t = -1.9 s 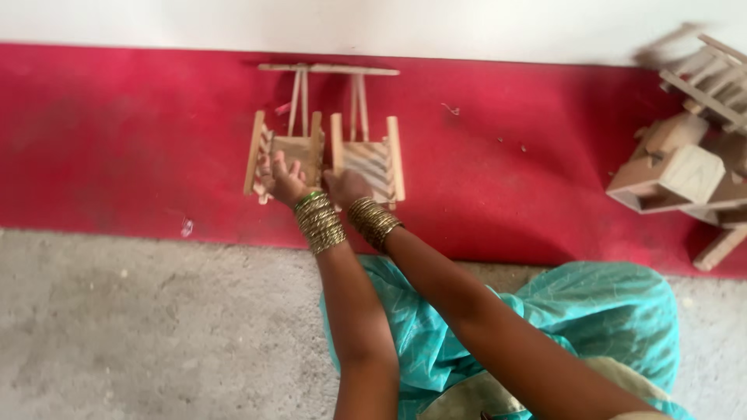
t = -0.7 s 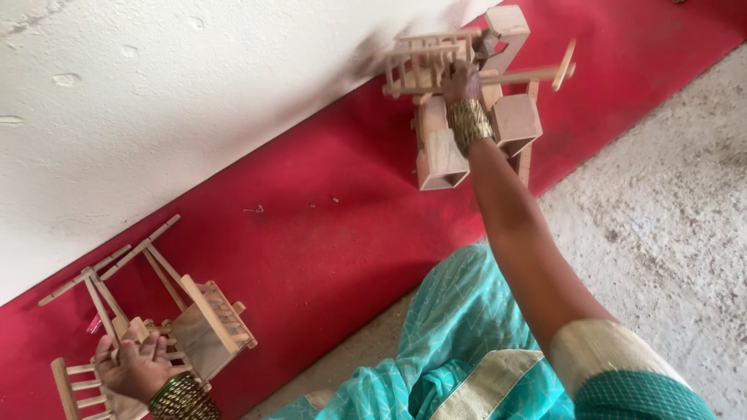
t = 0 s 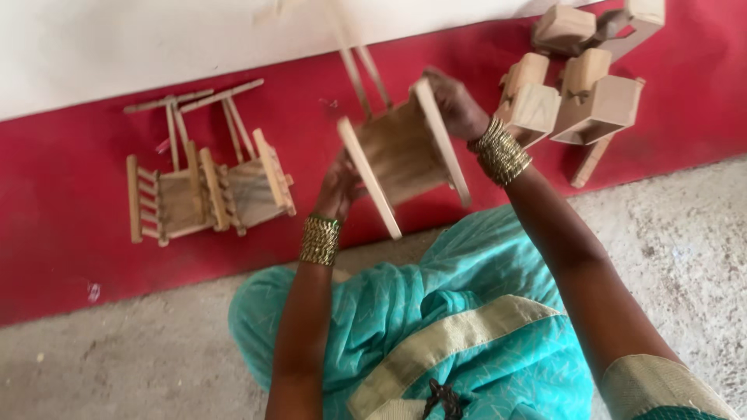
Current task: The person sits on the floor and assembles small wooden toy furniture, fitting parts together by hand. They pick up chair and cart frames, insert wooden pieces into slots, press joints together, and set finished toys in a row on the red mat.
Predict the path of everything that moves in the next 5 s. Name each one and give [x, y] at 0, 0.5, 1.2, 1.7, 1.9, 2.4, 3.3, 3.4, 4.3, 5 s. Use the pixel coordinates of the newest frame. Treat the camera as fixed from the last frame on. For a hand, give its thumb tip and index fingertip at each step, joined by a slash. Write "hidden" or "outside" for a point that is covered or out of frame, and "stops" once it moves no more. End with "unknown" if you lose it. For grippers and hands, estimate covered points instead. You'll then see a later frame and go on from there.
wooden toy cart with slatted bed: [403, 152] [366, 150] [333, 137] [337, 139] [349, 138] [355, 138] [370, 141] [357, 136] [366, 134] [350, 132]
left hand: [350, 163]/[354, 143] [319, 155]/[336, 155] [302, 157]/[326, 145] [297, 157]/[319, 144] [306, 159]/[326, 146] [327, 159]/[328, 149] [322, 152]/[336, 146] [310, 153]/[325, 145] [315, 150]/[335, 145] [302, 154]/[316, 148]
right hand: [413, 106]/[415, 110] [398, 81]/[392, 69] [354, 158]/[337, 138] [354, 177]/[340, 169] [338, 159]/[340, 160] [358, 175]/[354, 178] [362, 117]/[363, 125] [371, 144]/[369, 156] [350, 116]/[352, 122] [356, 167]/[352, 166]

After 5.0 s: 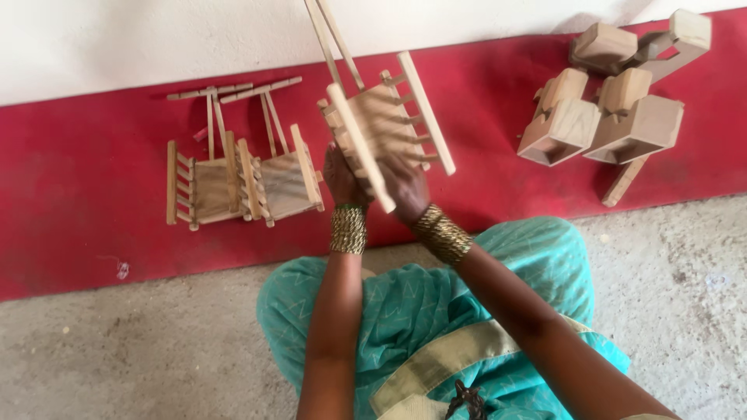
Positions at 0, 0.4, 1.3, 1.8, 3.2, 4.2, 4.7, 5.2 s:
wooden toy cart with slatted bed: [385, 128] [378, 137] [381, 141] [368, 136] [372, 143] [359, 154] [353, 151] [356, 145]
left hand: [332, 148]/[347, 143] [345, 144]/[353, 144] [357, 140]/[355, 141] [349, 138]/[346, 138] [332, 146]/[345, 142] [345, 157]/[356, 154] [342, 153]/[354, 149] [337, 159]/[347, 156]
right hand: [384, 165]/[380, 164] [422, 156]/[420, 161] [415, 141]/[411, 148] [407, 171]/[406, 178] [438, 159]/[431, 152] [416, 192]/[414, 185] [397, 149]/[396, 148] [398, 129]/[400, 134]

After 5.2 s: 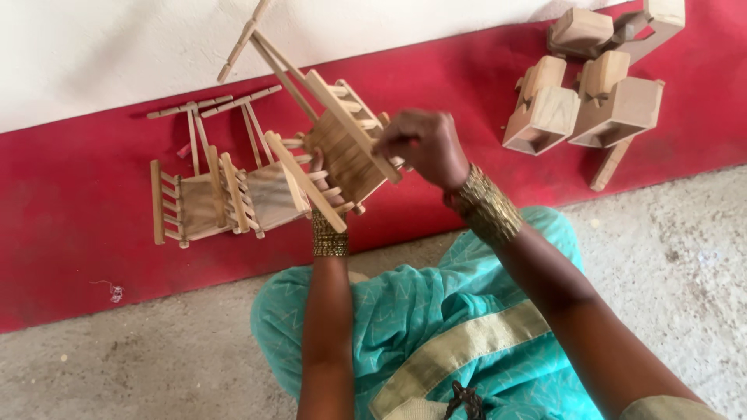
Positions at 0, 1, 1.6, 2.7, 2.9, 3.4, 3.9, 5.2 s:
wooden toy cart with slatted bed: [341, 152] [375, 161] [366, 165] [400, 181] [405, 176] [405, 176] [398, 170] [349, 142]
left hand: [323, 167]/[334, 163] [346, 158]/[356, 156] [336, 168]/[346, 167] [375, 162]/[374, 166] [372, 164]/[373, 165] [370, 162]/[367, 167] [371, 159]/[364, 160] [387, 169]/[387, 159]
right hand: [380, 134]/[382, 139] [405, 93]/[400, 106] [404, 131]/[403, 126] [400, 113]/[399, 125] [425, 50]/[431, 62] outside outside [400, 106]/[404, 112]

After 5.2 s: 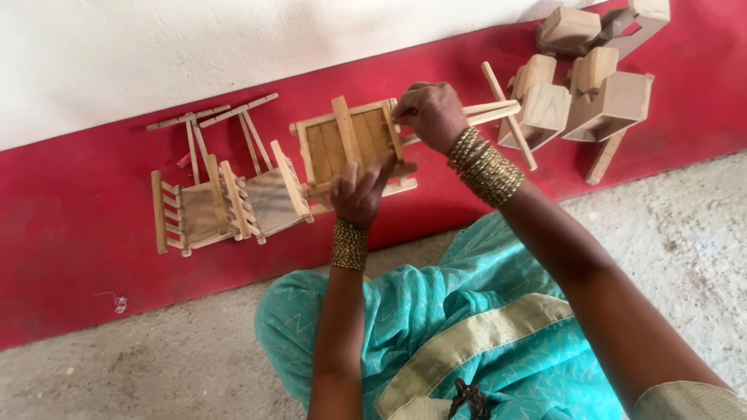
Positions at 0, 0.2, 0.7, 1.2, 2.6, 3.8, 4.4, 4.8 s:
wooden toy cart with slatted bed: [348, 145] [338, 145] [333, 148] [356, 156] [371, 143] [356, 138] [331, 135] [336, 132]
left hand: [386, 170]/[387, 159] [378, 162]/[372, 159] [371, 161]/[370, 157] [367, 151]/[358, 141] [342, 149]/[340, 142] [342, 152]/[335, 141] [337, 154]/[326, 135] [342, 157]/[332, 140]
right hand: [397, 107]/[401, 113] [443, 86]/[450, 95] [435, 101]/[435, 110] [405, 138]/[405, 137] [405, 62]/[403, 69] [388, 96]/[388, 94] [354, 165]/[354, 161] [361, 155]/[357, 162]

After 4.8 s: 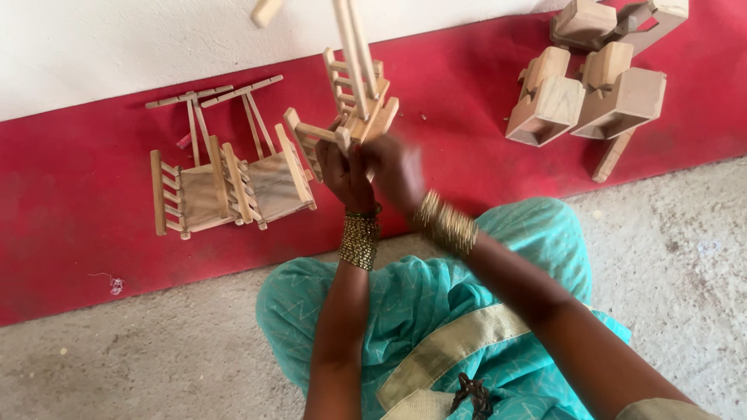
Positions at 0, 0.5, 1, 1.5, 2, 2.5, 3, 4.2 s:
wooden toy cart with slatted bed: [348, 119] [357, 128] [355, 127] [344, 128] [340, 125] [348, 123] [360, 132] [367, 139]
left hand: [353, 144]/[343, 127] [320, 146]/[312, 135] [312, 150]/[311, 142] [316, 147]/[295, 136] [307, 148]/[290, 138] [309, 148]/[292, 137] [328, 141]/[328, 133] [313, 135]/[316, 122]
right hand: [372, 144]/[367, 150] [402, 101]/[403, 100] [366, 148]/[369, 159] [386, 126]/[391, 135] [384, 125]/[382, 132] [381, 129]/[383, 134] [370, 73]/[379, 76] [398, 57]/[398, 57]

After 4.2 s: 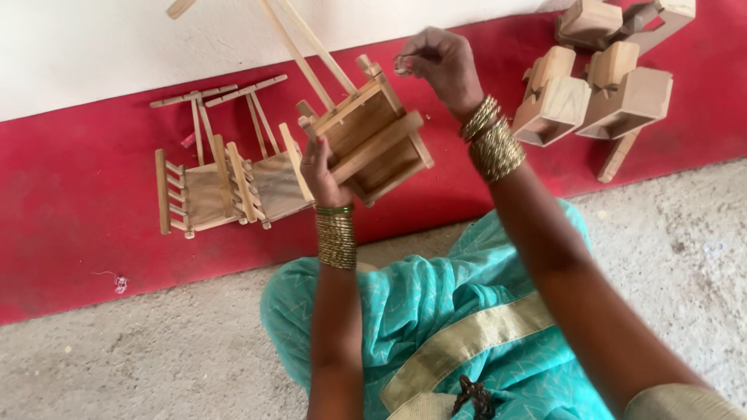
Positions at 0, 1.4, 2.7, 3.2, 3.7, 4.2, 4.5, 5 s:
small wooden toy cart: [198, 192] [198, 192] [150, 186] [86, 205] [81, 203] [81, 197] [95, 199] [127, 196]
small wooden toy cart with striped bed: [273, 183] [273, 183] [246, 185] [187, 195] stops
wooden toy cart with slatted bed: [371, 140] [347, 127] [360, 158] [270, 177] [276, 174] [275, 178] stops
left hand: [318, 135]/[320, 123] [390, 119]/[363, 104] [202, 174]/[182, 171] [142, 201]/[116, 199] [129, 180]/[127, 188] [133, 163]/[134, 158] [162, 168]/[131, 148] [280, 132]/[269, 121]
right hand: [403, 57]/[403, 58] [397, 118]/[385, 124] [376, 136]/[375, 128] [291, 157]/[288, 153] [297, 154]/[295, 145] [295, 155]/[294, 155] [308, 140]/[314, 139] [522, 72]/[570, 62]

